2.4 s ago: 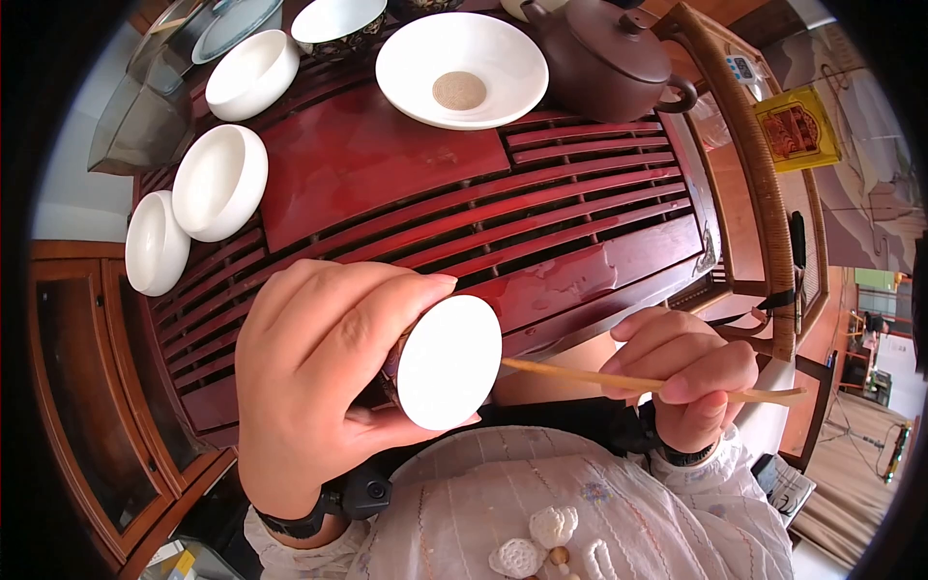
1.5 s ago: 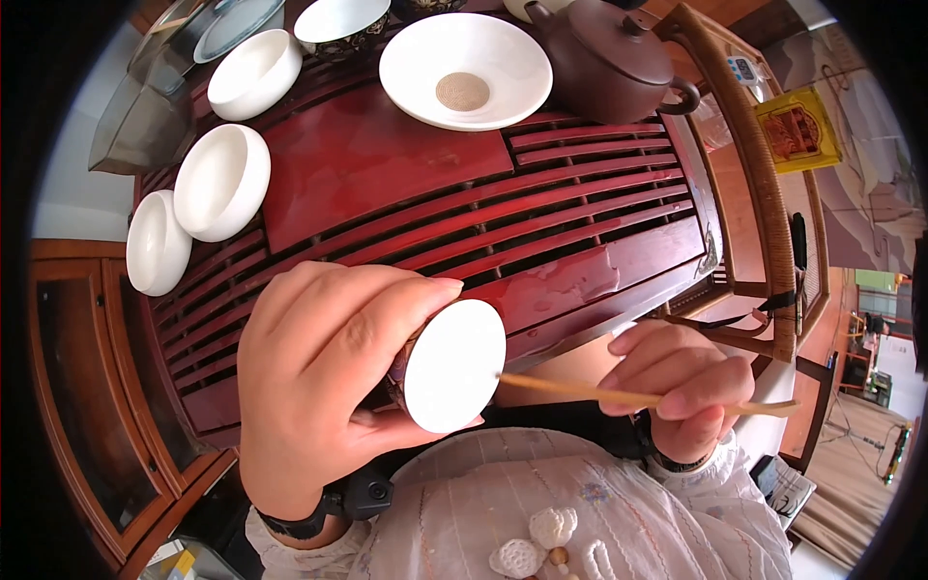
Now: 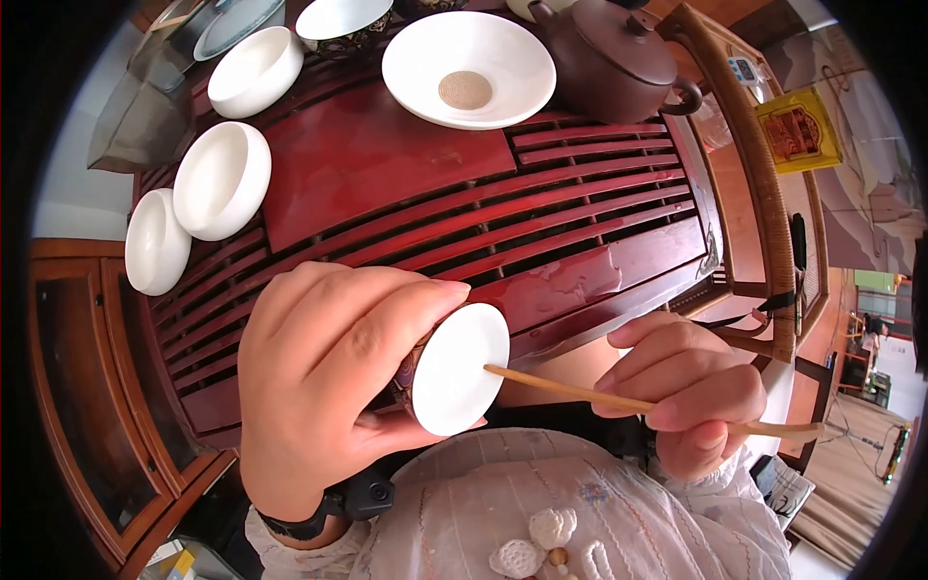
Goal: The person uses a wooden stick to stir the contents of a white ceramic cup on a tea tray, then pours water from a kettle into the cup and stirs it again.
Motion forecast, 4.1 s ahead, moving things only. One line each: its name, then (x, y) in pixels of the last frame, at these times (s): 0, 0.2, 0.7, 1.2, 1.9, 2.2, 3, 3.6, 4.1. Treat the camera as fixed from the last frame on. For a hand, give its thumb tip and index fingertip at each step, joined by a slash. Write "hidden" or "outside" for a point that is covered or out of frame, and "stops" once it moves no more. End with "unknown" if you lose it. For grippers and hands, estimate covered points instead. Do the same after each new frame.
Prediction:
dark patterned teacup with white interior: (455, 368) (456, 370) (435, 358) (444, 355) (455, 362) stops
thin wooden tea stick: (638, 406) (639, 411) (537, 430) (551, 420) (649, 407) (638, 424) (647, 426) (640, 424) (634, 430)
right hand: (714, 465)/(662, 419) (693, 471)/(651, 421) (540, 506)/(542, 444) (574, 495)/(561, 435) (724, 466)/(680, 420) (700, 473)/(655, 430) (702, 475)/(661, 437) (693, 477)/(653, 434) (695, 473)/(651, 433)

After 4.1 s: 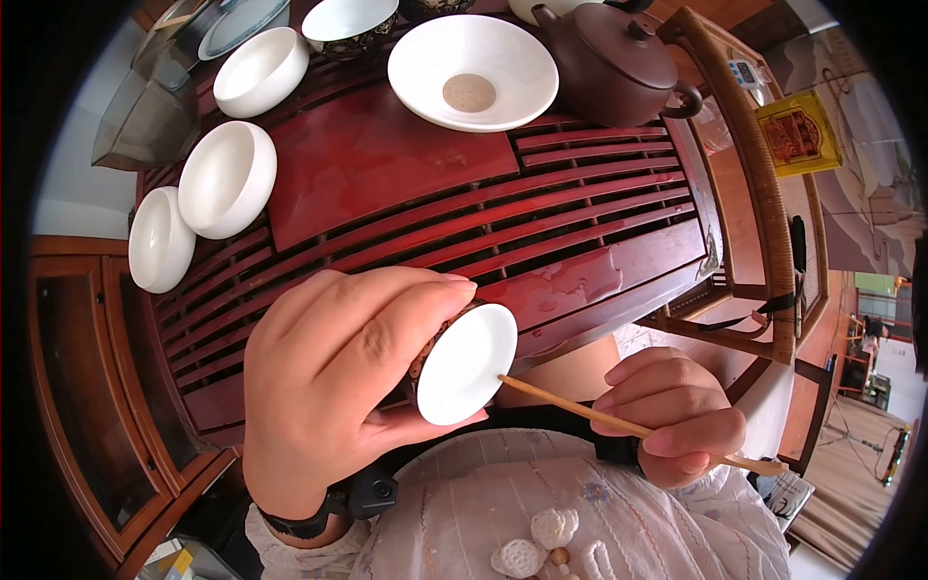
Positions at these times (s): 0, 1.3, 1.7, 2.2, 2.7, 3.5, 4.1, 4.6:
thin wooden tea stick: (634, 429) (642, 422) (572, 416) (631, 430) (626, 440) (599, 451) (613, 424) (696, 349)
left hand: (464, 403)/(446, 291) (462, 405)/(443, 288) (464, 401)/(448, 289) (462, 401)/(445, 290) (465, 400)/(450, 293) (468, 400)/(450, 293) (467, 403)/(448, 289) (463, 401)/(434, 274)
right hand: (694, 471)/(651, 432) (705, 465)/(660, 425) (633, 488)/(602, 428) (678, 491)/(643, 444) (640, 513)/(630, 453) (597, 513)/(602, 454) (621, 493)/(618, 435) (783, 374)/(733, 346)

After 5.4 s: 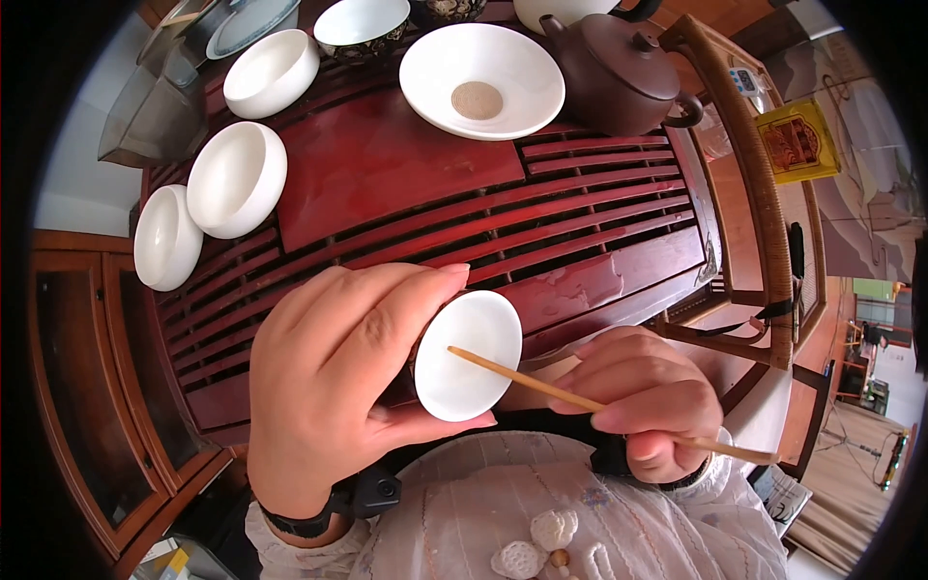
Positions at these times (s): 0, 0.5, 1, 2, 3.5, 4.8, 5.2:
thin wooden tea stick: (593, 407) (660, 358) (599, 395) (636, 419) (692, 344) (639, 362) (669, 394)
left hand: (467, 405)/(441, 268) (473, 413)/(435, 270) (480, 416)/(434, 267) (470, 416)/(460, 285) (471, 416)/(429, 262) (474, 404)/(455, 267) (473, 414)/(445, 295)
right hand: (645, 470)/(604, 414) (726, 425)/(676, 368) (630, 456)/(608, 392) (635, 508)/(636, 427) (769, 375)/(721, 345) (678, 421)/(653, 371) (722, 437)/(677, 401)

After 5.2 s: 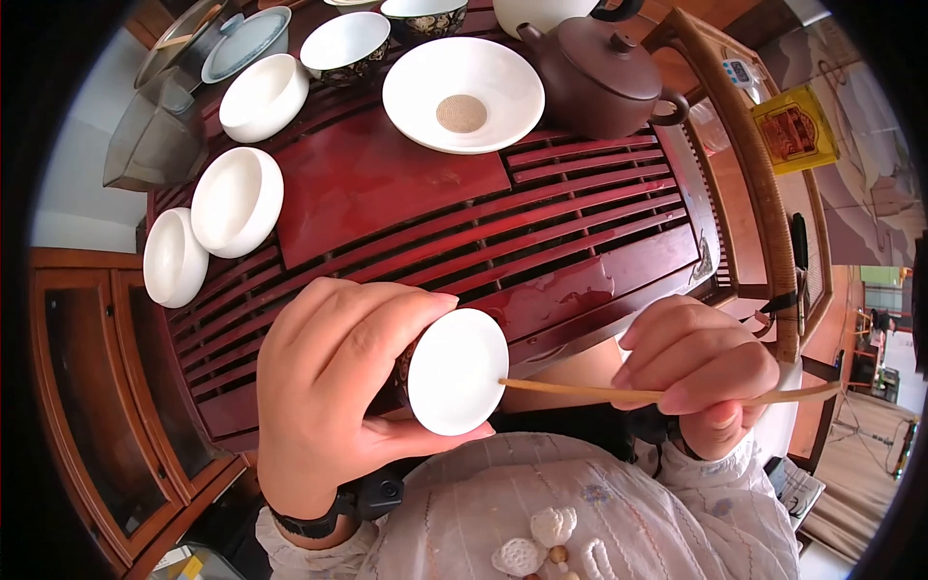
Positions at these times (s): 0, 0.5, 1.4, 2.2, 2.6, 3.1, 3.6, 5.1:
dark patterned teacup with white interior: (455, 371) (448, 375) (457, 378) (460, 381) (460, 385) stops
thin wooden tea stick: (652, 396) (566, 415) (629, 406) (653, 413) (651, 408) (647, 418) (636, 419) (632, 458)
left hand: (469, 417)/(434, 305) (469, 414)/(430, 303) (473, 433)/(434, 306) (475, 426)/(439, 313) (474, 422)/(442, 320) (474, 428)/(444, 320) (474, 423)/(458, 319) (476, 431)/(450, 328)
right hand: (707, 438)/(661, 402) (571, 480)/(570, 426) (651, 487)/(617, 428) (712, 462)/(660, 417) (713, 451)/(660, 414) (697, 472)/(650, 432) (667, 466)/(631, 426) (646, 522)/(634, 463)

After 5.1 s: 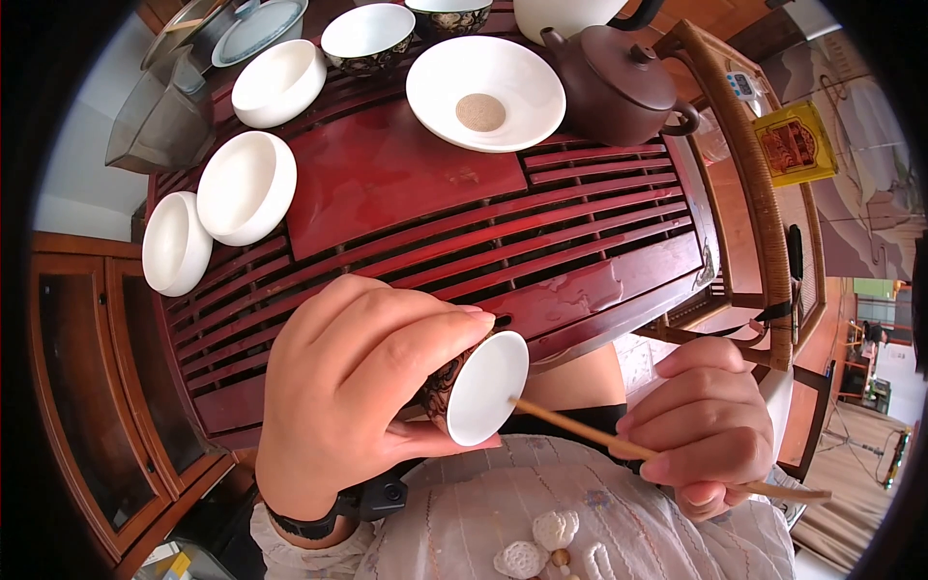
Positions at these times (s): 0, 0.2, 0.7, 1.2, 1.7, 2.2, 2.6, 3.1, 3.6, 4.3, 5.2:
dark patterned teacup with white interior: (478, 386) (476, 385) (476, 384) (476, 384) (476, 384) (472, 370) (460, 357) (435, 331) (426, 335) (441, 345) (445, 346)
thin wooden tea stick: (647, 454) (644, 466) (647, 455) (654, 430) (617, 443) (629, 437) (582, 452) (638, 428) (640, 424) (563, 396) (581, 413)
left hand: (486, 430)/(470, 324) (485, 428)/(469, 322) (485, 419)/(481, 314) (487, 419)/(479, 313) (483, 414)/(483, 316) (474, 387)/(467, 308) (456, 387)/(460, 277) (454, 396)/(387, 219) (482, 408)/(375, 213) (476, 391)/(423, 272) (478, 388)/(428, 276)
right hand: (661, 515)/(649, 459) (660, 519)/(643, 467) (667, 511)/(646, 465) (688, 481)/(659, 443) (660, 486)/(619, 448) (624, 506)/(624, 449) (571, 508)/(580, 463) (651, 487)/(631, 437) (668, 485)/(643, 440) (588, 462)/(571, 407) (545, 479)/(567, 419)

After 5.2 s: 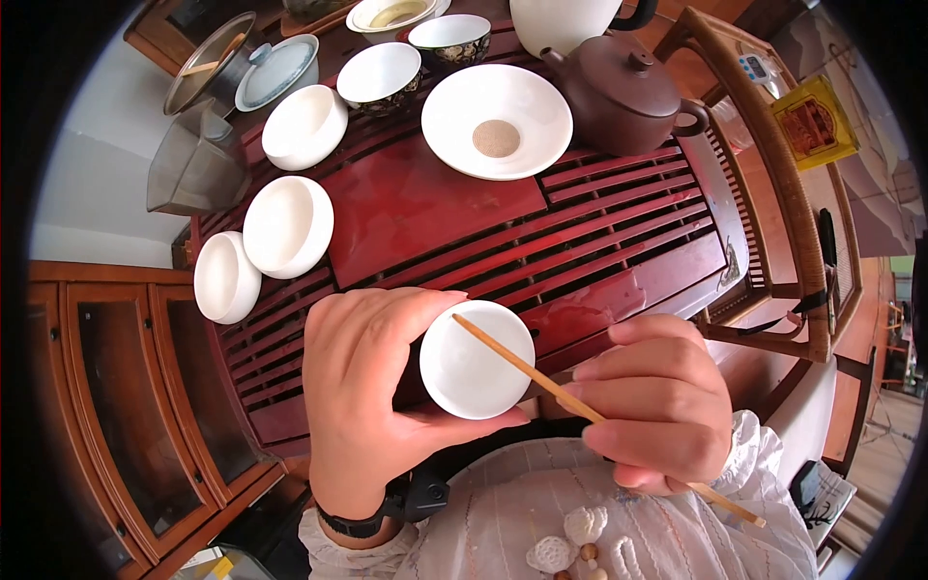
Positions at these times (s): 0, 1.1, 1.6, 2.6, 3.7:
thin wooden tea stick: (594, 418) (605, 409) (595, 410) (659, 375) (635, 394)
left hand: (510, 396)/(456, 299) (506, 406)/(455, 305) (505, 394)/(467, 298) (509, 421)/(459, 290) (486, 397)/(480, 305)
right hand: (563, 478)/(580, 423) (589, 479)/(595, 420) (584, 468)/(582, 423) (706, 417)/(670, 387) (675, 420)/(639, 397)

